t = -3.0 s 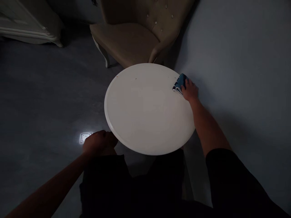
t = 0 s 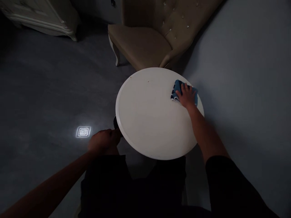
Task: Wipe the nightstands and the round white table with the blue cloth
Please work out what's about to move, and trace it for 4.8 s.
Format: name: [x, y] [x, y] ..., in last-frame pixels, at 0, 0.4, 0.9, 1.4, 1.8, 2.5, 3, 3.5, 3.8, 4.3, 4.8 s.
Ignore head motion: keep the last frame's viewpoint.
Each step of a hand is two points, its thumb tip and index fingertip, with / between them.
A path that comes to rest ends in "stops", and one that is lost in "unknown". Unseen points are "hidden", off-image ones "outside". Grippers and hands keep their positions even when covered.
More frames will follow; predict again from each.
blue cloth: [184, 93] [184, 84] [181, 140] [178, 119] [180, 81] [177, 124] [172, 130] [177, 79] [177, 83] [169, 145] [170, 114]
right hand: [176, 91]/[181, 85] [177, 81]/[183, 77] [170, 141]/[174, 128] [168, 119]/[172, 109] [172, 78]/[178, 73] [166, 125]/[171, 113] [161, 132]/[166, 118] [169, 74]/[176, 71] [169, 80]/[175, 76] [157, 145]/[164, 129] [158, 115]/[164, 103]

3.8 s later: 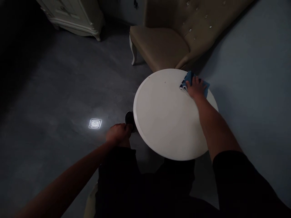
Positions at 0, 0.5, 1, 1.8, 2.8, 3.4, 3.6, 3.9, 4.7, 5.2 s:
blue cloth: [194, 84] [182, 145] [184, 115] [190, 86] [181, 97] [185, 83] [181, 105] [170, 151] [180, 76] [178, 89]
right hand: [186, 81]/[193, 77] [170, 144]/[178, 130] [173, 114]/[180, 104] [181, 83]/[189, 79] [171, 96]/[178, 88] [175, 78]/[183, 74] [170, 103]/[177, 94] [156, 151]/[164, 134] [171, 72]/[179, 67] [168, 87]/[176, 81]

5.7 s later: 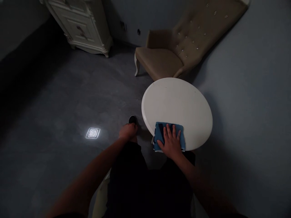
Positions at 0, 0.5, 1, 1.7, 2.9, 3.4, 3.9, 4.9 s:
blue cloth: [169, 137] [174, 92] [176, 84] [161, 128] [162, 113] [158, 114] [166, 81] [183, 144]
right hand: [158, 139]/[162, 126] [166, 90]/[172, 85] [168, 81]/[174, 78] [150, 130]/[154, 118] [152, 114]/[157, 105] [149, 114]/[152, 105] [157, 76]/[162, 74] [173, 146]/[174, 133]

